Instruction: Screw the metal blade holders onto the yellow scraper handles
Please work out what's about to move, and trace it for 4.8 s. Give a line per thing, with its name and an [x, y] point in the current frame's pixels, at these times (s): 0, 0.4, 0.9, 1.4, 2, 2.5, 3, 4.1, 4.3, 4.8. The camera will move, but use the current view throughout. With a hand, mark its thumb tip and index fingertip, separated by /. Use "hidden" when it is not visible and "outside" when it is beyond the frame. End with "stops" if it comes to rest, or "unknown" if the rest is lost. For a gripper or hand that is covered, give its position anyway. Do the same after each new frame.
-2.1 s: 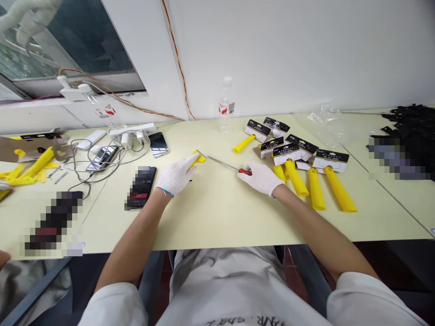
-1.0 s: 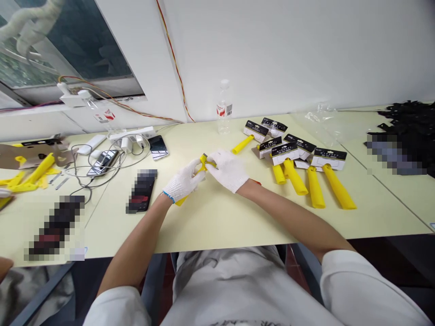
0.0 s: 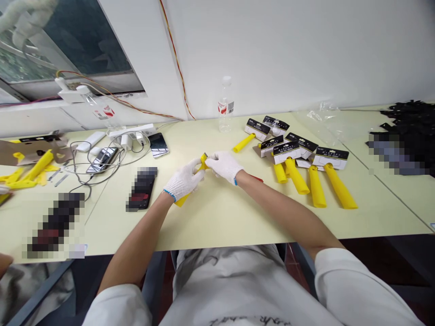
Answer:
yellow scraper: [192, 180] [191, 181] [191, 180] [191, 181] [191, 181] [189, 175] [185, 174] [181, 169] stops
red-handled screwdriver: [258, 178] [258, 178] hidden hidden hidden hidden [236, 169] [228, 170] stops
left hand: [203, 173]/[206, 166] [203, 174]/[207, 167] [203, 173]/[208, 165] [204, 173]/[208, 166] [202, 173]/[207, 169] [195, 165]/[199, 160] [195, 164]/[193, 164] [189, 157]/[185, 161] [192, 159]/[189, 161] [188, 161]/[185, 167]
right hand: [207, 162]/[208, 166] [207, 160]/[207, 163] [205, 161]/[207, 165] [207, 163]/[205, 161] [206, 164]/[209, 167] [212, 166]/[213, 170] [227, 173]/[234, 168] [233, 175]/[239, 180] stops

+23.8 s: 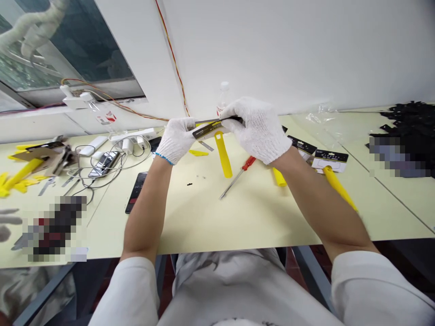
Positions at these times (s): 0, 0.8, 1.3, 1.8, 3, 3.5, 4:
red-handled screwdriver: [240, 174] [240, 174] [240, 174] [240, 174] [230, 165] [235, 162] [240, 160]
yellow scraper: [222, 149] [175, 109] [209, 125] [201, 143] [192, 162] [181, 159] [209, 176]
black and white cardboard sleeve: [216, 126] [265, 117] [264, 135] stops
left hand: [210, 126]/[202, 136] [140, 90]/[149, 104] [186, 107]/[185, 117] [210, 133]/[207, 142] [204, 171]/[197, 159] [188, 146]/[188, 154] [220, 169]/[220, 163]
right hand: [226, 120]/[215, 121] [272, 119]/[267, 119] [233, 144]/[235, 141] [222, 177]/[222, 168] [232, 167]/[232, 158] unknown

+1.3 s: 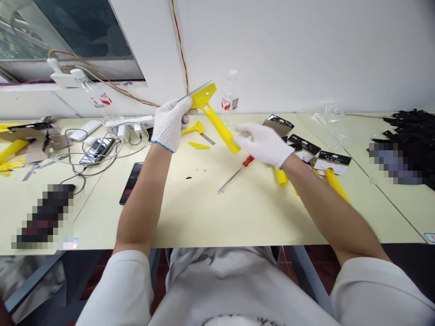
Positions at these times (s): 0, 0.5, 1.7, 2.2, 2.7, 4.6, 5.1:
red-handled screwdriver: [239, 171] [239, 171] [231, 160] [237, 158] [242, 156] [237, 167] [237, 167]
yellow scraper: [213, 116] [204, 135] [192, 155] [181, 151] [210, 170] hidden hidden
left hand: [190, 94]/[188, 106] [215, 125]/[210, 134] [204, 165]/[198, 152] [189, 137]/[188, 146] [222, 164]/[222, 157] unknown
right hand: [238, 138]/[239, 136] [223, 172]/[222, 164] [233, 163]/[233, 153] unknown

